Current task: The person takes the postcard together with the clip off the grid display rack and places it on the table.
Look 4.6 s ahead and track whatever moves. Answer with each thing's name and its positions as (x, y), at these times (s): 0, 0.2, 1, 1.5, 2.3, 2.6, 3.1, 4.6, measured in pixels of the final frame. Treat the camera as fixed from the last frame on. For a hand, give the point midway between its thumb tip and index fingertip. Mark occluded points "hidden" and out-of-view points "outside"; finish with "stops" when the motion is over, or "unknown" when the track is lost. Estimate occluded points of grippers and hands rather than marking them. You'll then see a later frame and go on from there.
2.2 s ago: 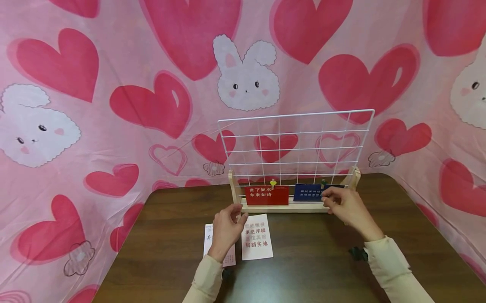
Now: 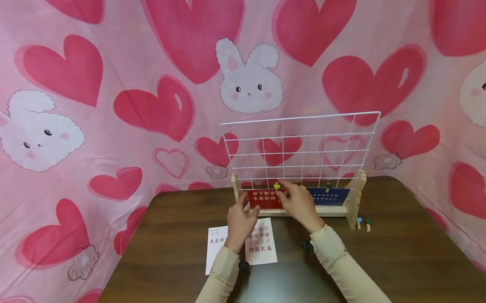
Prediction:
red postcard: (270, 199) (270, 199) (269, 200) (268, 200) (268, 201) (268, 202) (271, 206) (285, 215)
yellow-topped wooden clip: (277, 187) (277, 187) (277, 188) (276, 188) (277, 186) (278, 184) (280, 183) (312, 187)
left hand: (253, 200) (253, 200) (250, 200) (249, 199) (250, 201) (250, 201) (252, 203) (264, 213)
right hand: (278, 187) (277, 187) (277, 185) (275, 186) (277, 184) (278, 182) (279, 182) (314, 187)

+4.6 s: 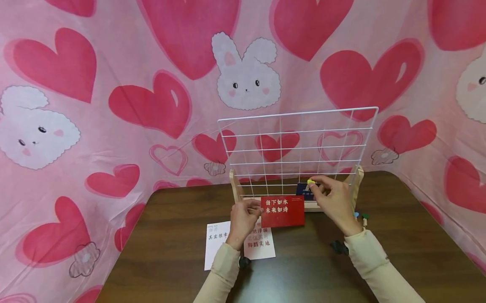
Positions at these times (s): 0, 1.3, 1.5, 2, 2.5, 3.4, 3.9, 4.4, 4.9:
red postcard: (283, 211) (294, 223) (297, 225) (300, 228) (300, 227) (298, 227) stops
yellow-topped wooden clip: (310, 183) (359, 188) (365, 188) (371, 199) (372, 213) (371, 217) stops
left hand: (262, 209) (273, 217) (276, 220) stops
right hand: (312, 183) (364, 188) (371, 187) (376, 197) (379, 213) stops

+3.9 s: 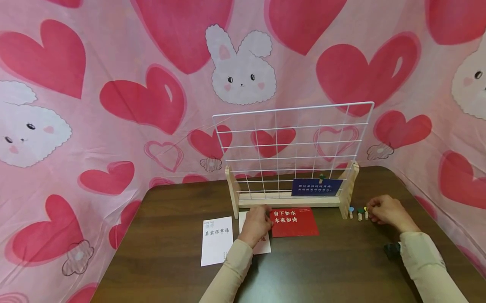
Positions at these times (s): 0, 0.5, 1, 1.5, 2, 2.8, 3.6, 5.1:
left hand: (272, 219) (273, 218) (273, 219) (274, 208) (279, 201) (292, 194) stops
right hand: (372, 212) (372, 212) (372, 211) (370, 203) (359, 196) (334, 180) (324, 177) (328, 175)

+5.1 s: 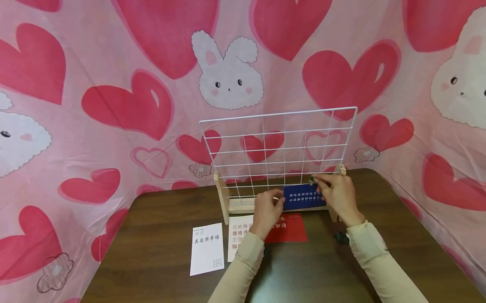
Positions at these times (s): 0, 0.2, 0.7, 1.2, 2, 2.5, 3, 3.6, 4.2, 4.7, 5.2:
blue postcard: (305, 196) (305, 197) (300, 199) (299, 213) (297, 223) (300, 232) (300, 249) (307, 261) (310, 263) stops
green-topped wooden clip: (312, 181) (313, 179) (316, 181) (329, 181) (339, 192) (350, 200) (358, 205) (364, 214) stops
left hand: (285, 198) (285, 198) (281, 202) (277, 216) (276, 225) (278, 233) (277, 243) (280, 259) (282, 265) stops
right hand: (316, 178) (318, 178) (320, 178) (334, 177) (346, 189) (355, 197) (365, 204) (370, 212) stops

